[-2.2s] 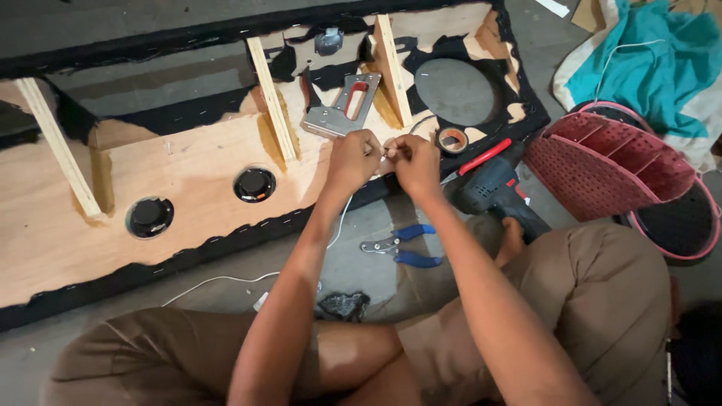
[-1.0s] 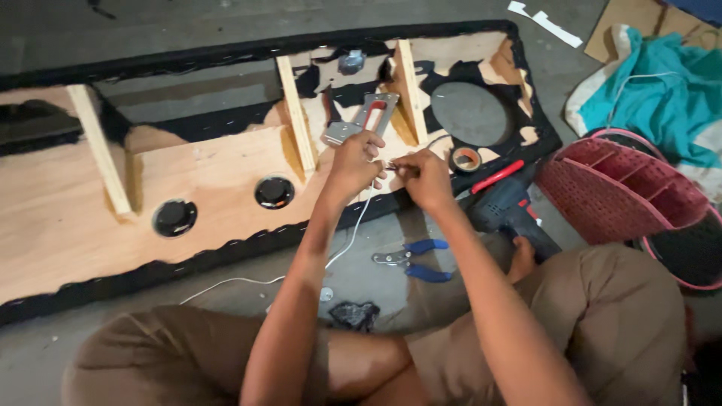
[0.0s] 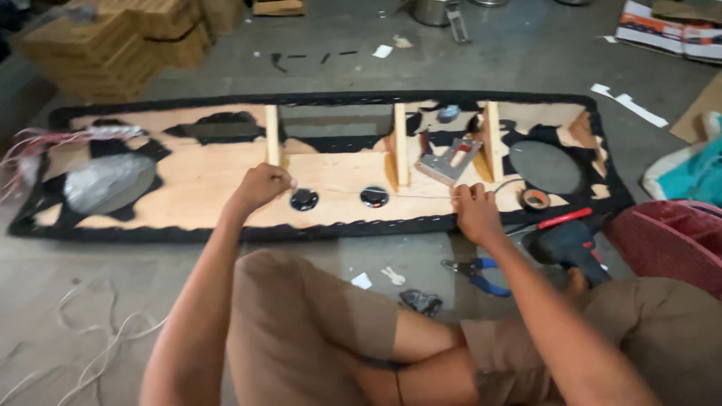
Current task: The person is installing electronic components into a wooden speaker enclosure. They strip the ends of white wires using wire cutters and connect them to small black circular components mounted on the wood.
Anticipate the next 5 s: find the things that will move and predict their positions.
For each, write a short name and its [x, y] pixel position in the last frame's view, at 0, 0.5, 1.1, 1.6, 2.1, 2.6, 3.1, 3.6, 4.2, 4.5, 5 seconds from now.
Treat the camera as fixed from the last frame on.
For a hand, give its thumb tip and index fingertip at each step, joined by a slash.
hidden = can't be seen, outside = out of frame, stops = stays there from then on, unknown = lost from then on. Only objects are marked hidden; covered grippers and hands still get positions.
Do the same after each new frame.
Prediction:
white wire: [333, 189] [300, 166] [285, 183] [295, 176] [280, 153] [287, 194] [273, 228] [274, 246] [291, 234] [293, 234] [282, 243]
blue-handled wire cutters: [474, 272] [474, 272] [474, 272] [474, 272] [474, 272] [474, 272] [474, 272] [488, 296] [493, 298] [492, 304] [473, 316]
left hand: [291, 183]/[292, 183] [291, 153]/[291, 152] [284, 165]/[286, 163] [282, 159]/[280, 162] [285, 143]/[292, 142] [290, 152]/[296, 150] [297, 162]/[298, 153] [298, 166]/[301, 161] [306, 177]/[308, 170] stops
right hand: [454, 202]/[456, 192] [447, 209]/[450, 195] [418, 220]/[413, 196] [428, 200]/[427, 196] [421, 208]/[416, 193] [452, 233]/[470, 225] [460, 307]/[463, 256] [470, 289]/[462, 261] [471, 294]/[462, 262] [472, 295]/[460, 259] [460, 285]/[464, 259]

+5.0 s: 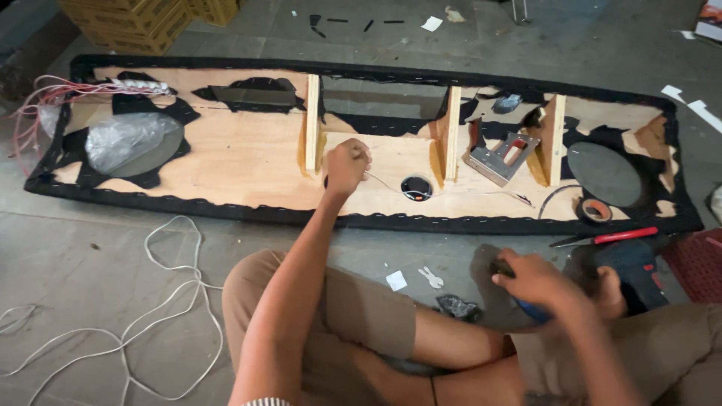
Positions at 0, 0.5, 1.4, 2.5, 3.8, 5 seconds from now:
white wire: [375, 178] [385, 176] [374, 170] [379, 187] [379, 187] [430, 172]
left hand: [364, 157]/[367, 152] [368, 158]/[372, 156] [360, 152]/[364, 151] [398, 137]/[387, 133] [378, 109]/[367, 109] [378, 114]/[370, 115]
right hand: [497, 277]/[504, 254] [500, 286]/[507, 265] [527, 313]/[535, 287] [540, 334]/[549, 303] [527, 286]/[535, 252] [535, 304]/[543, 265]

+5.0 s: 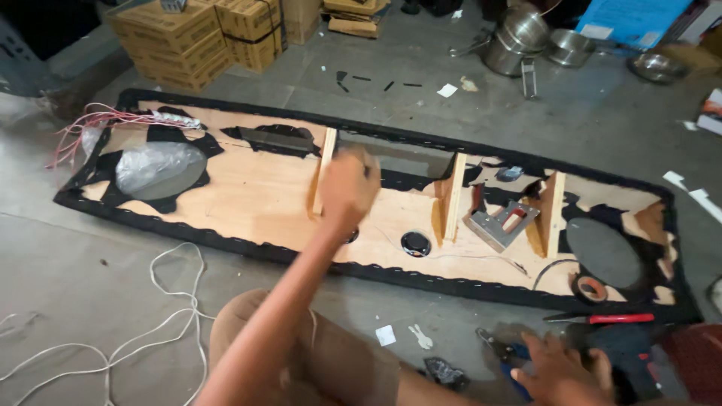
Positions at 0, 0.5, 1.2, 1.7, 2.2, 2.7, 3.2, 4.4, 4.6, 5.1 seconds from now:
white wire: [384, 235] [380, 222] [373, 220] [375, 225] [361, 209] [363, 190] [362, 191] [359, 197] [352, 190] [351, 174]
blue-handled wire cutters: [505, 354] [505, 354] [505, 354] [488, 336] [475, 320] [478, 318] [482, 322] [473, 317] [438, 288] [379, 150]
left hand: [372, 166]/[365, 166] [369, 207]/[366, 209] [368, 200]/[366, 203] [367, 202]/[365, 203] [365, 195]/[365, 199] [362, 185]/[364, 184] [362, 188]/[364, 187] [365, 184]/[369, 184] [370, 177]/[374, 179] [374, 179]/[382, 182]
right hand: [519, 376]/[530, 334] [513, 370]/[514, 338] [505, 380]/[510, 336] [508, 378]/[512, 336] [498, 367]/[509, 338] [500, 373]/[510, 335] [499, 364]/[509, 332] [496, 364]/[496, 342] [477, 344]/[459, 308] [417, 186]/[397, 165]

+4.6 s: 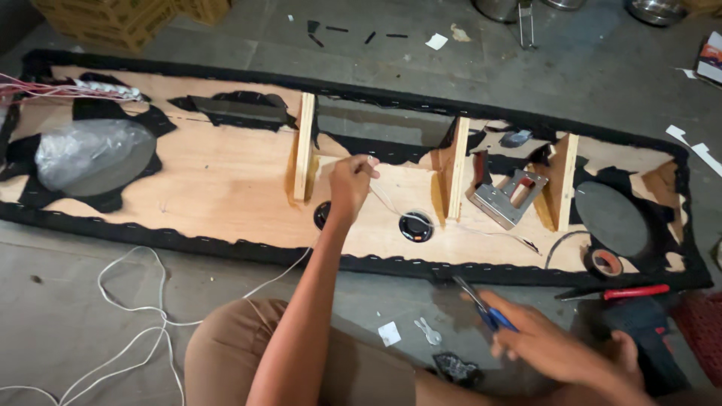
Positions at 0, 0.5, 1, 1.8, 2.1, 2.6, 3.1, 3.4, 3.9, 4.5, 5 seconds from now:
white wire: [378, 197] [378, 193] [386, 195] [387, 196] [388, 198] [388, 197] [390, 202] [392, 201] [391, 202] [388, 198] [409, 200]
blue-handled wire cutters: [489, 311] [413, 152] [423, 147] [417, 151] [416, 152] [417, 152] [418, 160] [418, 164] [417, 165] [429, 230] [409, 328]
left hand: [372, 159]/[376, 161] [378, 162]/[386, 164] [380, 166]/[386, 169] [381, 166]/[387, 171] [381, 167]/[387, 173] [382, 167]/[387, 172] [386, 170]/[389, 177] [388, 171]/[391, 179] [386, 167]/[390, 175] [382, 170]/[385, 171] [399, 199]/[407, 194]
right hand: [503, 341]/[479, 300] [432, 171]/[408, 146] [435, 168]/[415, 146] [437, 172]/[411, 147] [435, 171]/[411, 147] [435, 172]/[410, 149] [437, 170]/[414, 157] [438, 175]/[418, 159] [438, 175]/[416, 156] [435, 243]/[425, 235] [421, 203]/[417, 211]

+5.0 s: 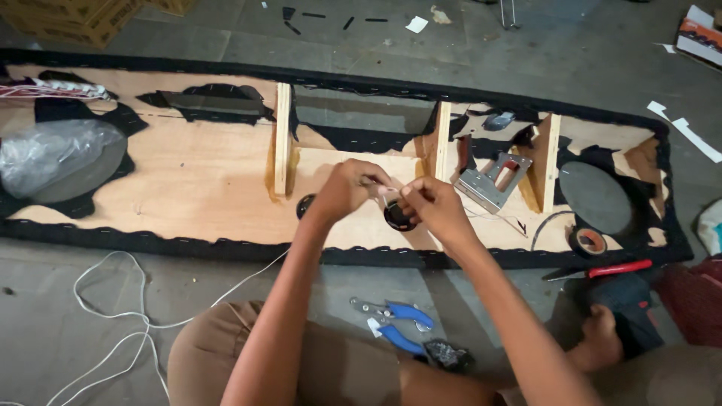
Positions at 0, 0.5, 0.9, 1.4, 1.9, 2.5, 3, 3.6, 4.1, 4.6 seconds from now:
white wire: [390, 191] [394, 190] [400, 190] [404, 189] [409, 193] [407, 189] [395, 211] [376, 208] [382, 200] [395, 185]
blue-handled wire cutters: [389, 319] [389, 319] [389, 319] [389, 319] [389, 319] [389, 319] [389, 319] [383, 312] [443, 224] [431, 212]
left hand: [381, 190]/[388, 185] [389, 192]/[395, 186] [398, 191]/[394, 189] [400, 188]/[399, 187] [407, 187]/[401, 186] [397, 187]/[386, 184] [387, 197]/[395, 182] [373, 177]/[385, 179] [390, 177]/[394, 175] [410, 181]/[407, 181]
right hand: [403, 194]/[400, 202] [399, 196]/[399, 200] [403, 195]/[406, 197] [406, 189]/[416, 199] [412, 189]/[409, 191] [418, 190]/[423, 194] [409, 207]/[415, 202] [380, 324]/[364, 298] [439, 230]/[422, 230] [423, 223]/[414, 209]

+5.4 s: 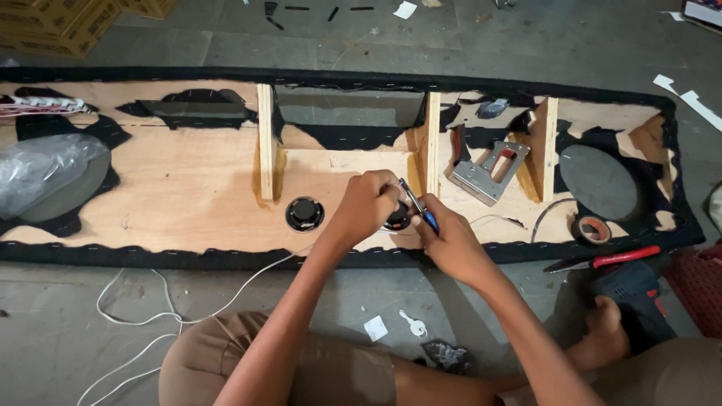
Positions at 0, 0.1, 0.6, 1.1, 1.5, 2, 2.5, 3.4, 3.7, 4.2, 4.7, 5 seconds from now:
white wire: [386, 192] [386, 191] [391, 189] [390, 189] [390, 188] [389, 188] [390, 185] [391, 185] [398, 188] [396, 190] [395, 220] [398, 187]
left hand: [394, 190]/[399, 194] [393, 190]/[399, 197] [422, 200]/[394, 197] [414, 195]/[387, 201] [412, 193]/[387, 201] [412, 190]/[387, 201] [423, 196]/[394, 197] [400, 184]/[403, 182] [399, 187]/[402, 185] [398, 189]/[397, 187] [382, 181]/[385, 188] [395, 183]/[399, 191]
right hand: [416, 220]/[419, 209] [416, 219]/[418, 207] [419, 217]/[413, 213] [421, 216]/[412, 213] [421, 217]/[410, 209] [424, 215]/[413, 207] [423, 214]/[416, 195] [424, 216]/[422, 194] [426, 222]/[420, 195] [427, 222]/[426, 200] [433, 231]/[424, 195] [417, 218]/[420, 193]

